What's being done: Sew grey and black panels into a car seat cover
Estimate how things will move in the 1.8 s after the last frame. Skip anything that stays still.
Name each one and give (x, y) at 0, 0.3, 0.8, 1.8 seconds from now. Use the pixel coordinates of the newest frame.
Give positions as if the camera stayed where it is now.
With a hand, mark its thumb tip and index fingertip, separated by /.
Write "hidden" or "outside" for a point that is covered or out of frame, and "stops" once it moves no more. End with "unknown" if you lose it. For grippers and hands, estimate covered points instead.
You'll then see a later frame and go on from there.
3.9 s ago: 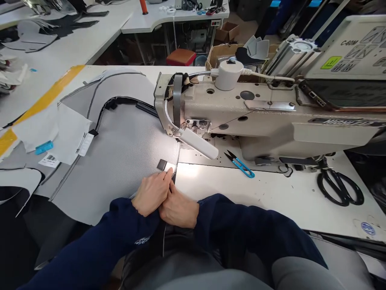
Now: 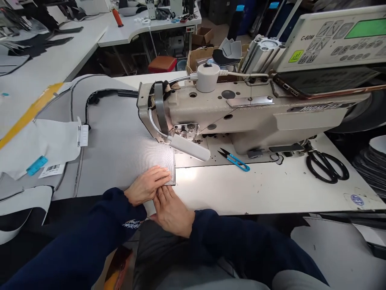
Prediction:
grey and black car seat cover: (100, 153) (100, 148) (98, 141) (85, 147)
left hand: (159, 183)/(172, 180) (159, 173)/(172, 172) (164, 163)/(172, 161) (163, 151)/(170, 150)
right hand: (148, 216)/(154, 191) (150, 202)/(154, 181) (151, 185)/(156, 170) (152, 172)/(152, 157)

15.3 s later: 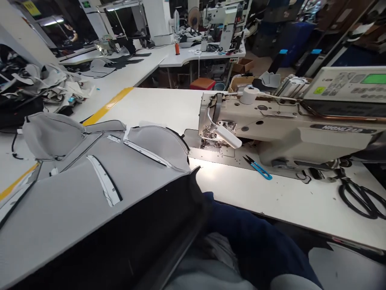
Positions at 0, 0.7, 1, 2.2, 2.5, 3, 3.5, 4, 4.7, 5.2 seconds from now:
grey and black car seat cover: hidden (2, 167) (70, 193) (96, 165) (89, 162) (84, 159) (112, 148) (124, 145) (130, 143) (132, 142)

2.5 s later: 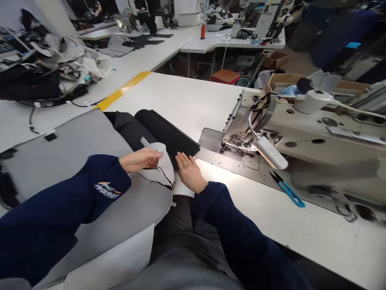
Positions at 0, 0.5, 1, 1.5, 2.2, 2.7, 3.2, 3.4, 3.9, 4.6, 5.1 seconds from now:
grey and black car seat cover: (100, 153) (94, 148) (125, 139) (137, 137) (144, 136) (146, 134) (146, 136) (146, 136) (156, 142) (161, 144) (163, 145)
left hand: (166, 152)/(161, 157) (173, 157)/(169, 158) (184, 140)/(188, 136) (193, 141)/(198, 143) (197, 142)/(200, 146) (197, 141)/(204, 143) (197, 141)/(204, 144) (198, 141)/(205, 145) (210, 149)/(216, 152) (214, 151)/(220, 155) (214, 150)/(220, 154)
right hand: (181, 167)/(176, 156) (184, 168)/(181, 158) (188, 156)/(187, 150) (191, 155)/(189, 147) (190, 157)/(189, 150) (191, 155)/(190, 149) (191, 156)/(191, 152) (191, 156)/(192, 153) (202, 164)/(202, 163) (208, 167)/(207, 170) (208, 164)/(208, 167)

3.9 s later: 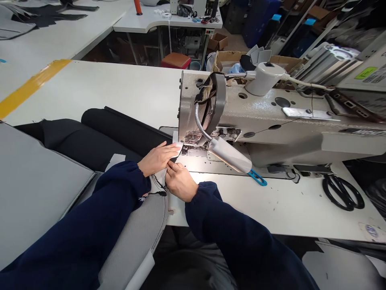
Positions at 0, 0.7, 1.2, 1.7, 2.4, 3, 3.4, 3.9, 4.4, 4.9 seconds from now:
grey and black car seat cover: (84, 173) (94, 175) (97, 175) (94, 173) (97, 172) (98, 167) (105, 160) (109, 154) (112, 155) (117, 151)
left hand: (171, 156)/(179, 156) (174, 157)/(183, 159) (175, 155)/(183, 157) (178, 159)/(185, 159) (177, 157)/(180, 160) (172, 160)/(180, 159) (175, 160)/(182, 163) (178, 156)/(183, 160) (177, 163)/(185, 163) (177, 156)/(184, 160)
right hand: (165, 176)/(166, 174) (173, 177)/(173, 180) (172, 175)/(174, 177) (173, 177)/(174, 179) (179, 175)/(176, 170) (184, 171)/(179, 167) (185, 179)/(184, 181) (189, 173)/(188, 174) (188, 170)/(194, 177) (187, 167)/(185, 172)

